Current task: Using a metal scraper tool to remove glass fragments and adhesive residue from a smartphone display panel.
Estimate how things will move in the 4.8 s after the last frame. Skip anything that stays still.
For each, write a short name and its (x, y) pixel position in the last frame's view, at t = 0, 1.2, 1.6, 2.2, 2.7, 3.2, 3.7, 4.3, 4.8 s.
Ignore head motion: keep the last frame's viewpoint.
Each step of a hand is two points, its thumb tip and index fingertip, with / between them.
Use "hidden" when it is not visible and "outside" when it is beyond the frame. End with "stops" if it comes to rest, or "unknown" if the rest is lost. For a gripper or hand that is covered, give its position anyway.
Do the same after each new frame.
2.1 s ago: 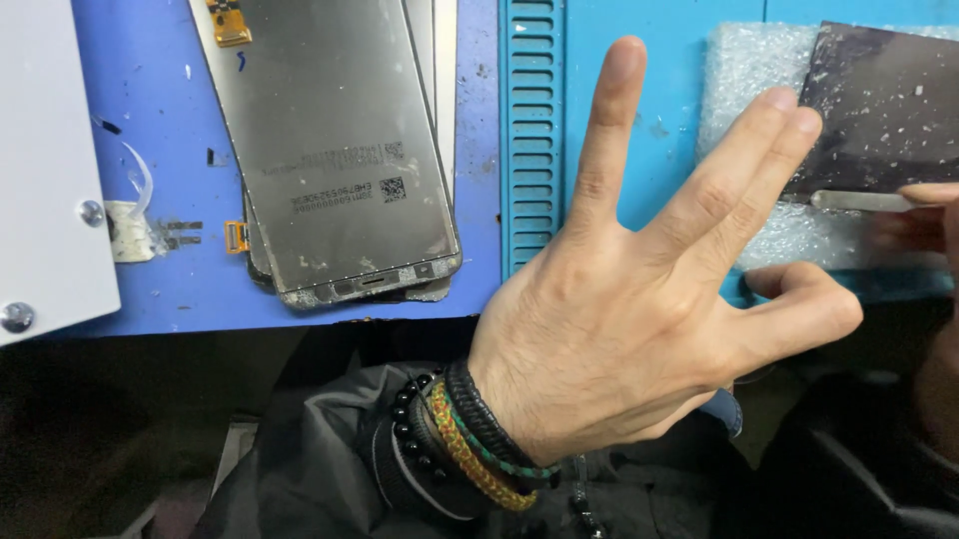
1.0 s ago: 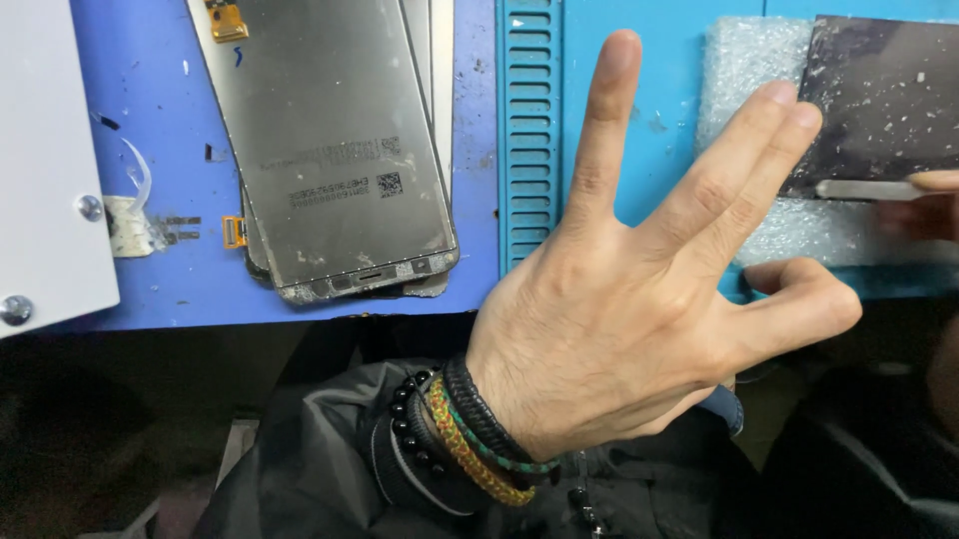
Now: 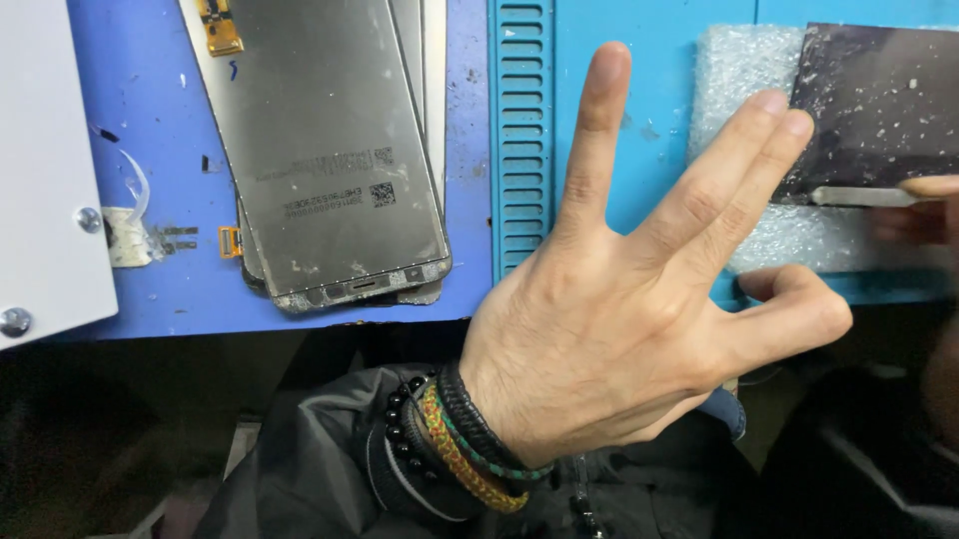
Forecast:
flat metal scraper tool: (869, 196) hidden (831, 256) (831, 259) (812, 259) (813, 255) (825, 256) (809, 244) (825, 248)
left hand: (731, 230)/(756, 276) (757, 215)/(758, 249) (753, 224)/(751, 253) (757, 218)/(752, 250) (755, 227)/(757, 250) (750, 226)/(752, 249) (764, 225)/(750, 253) stops

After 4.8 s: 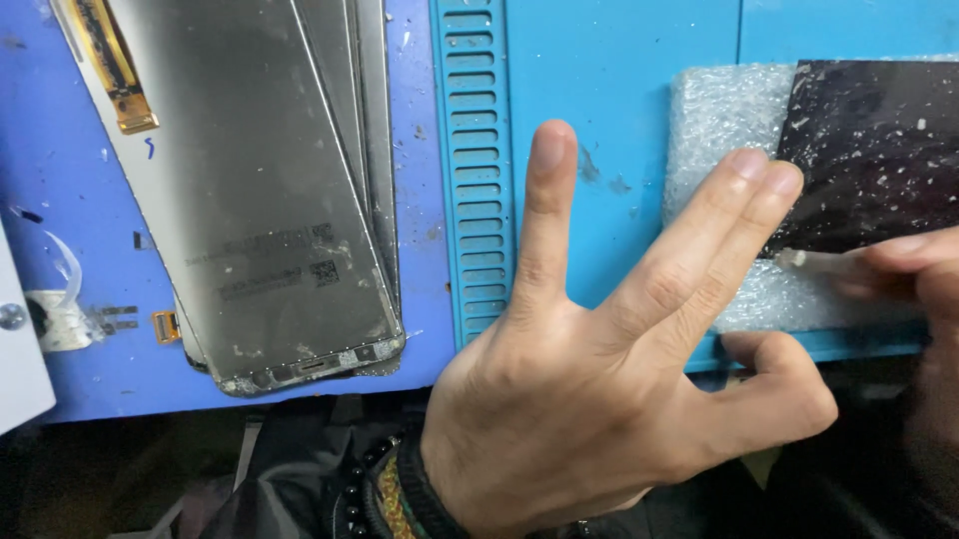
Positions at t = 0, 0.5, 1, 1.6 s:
flat metal scraper tool: (835, 262) (843, 258) (816, 259) (814, 252)
right hand: (914, 282)/(889, 264) (903, 299)/(888, 257) (940, 262)/(877, 260) (958, 262)/(891, 258)

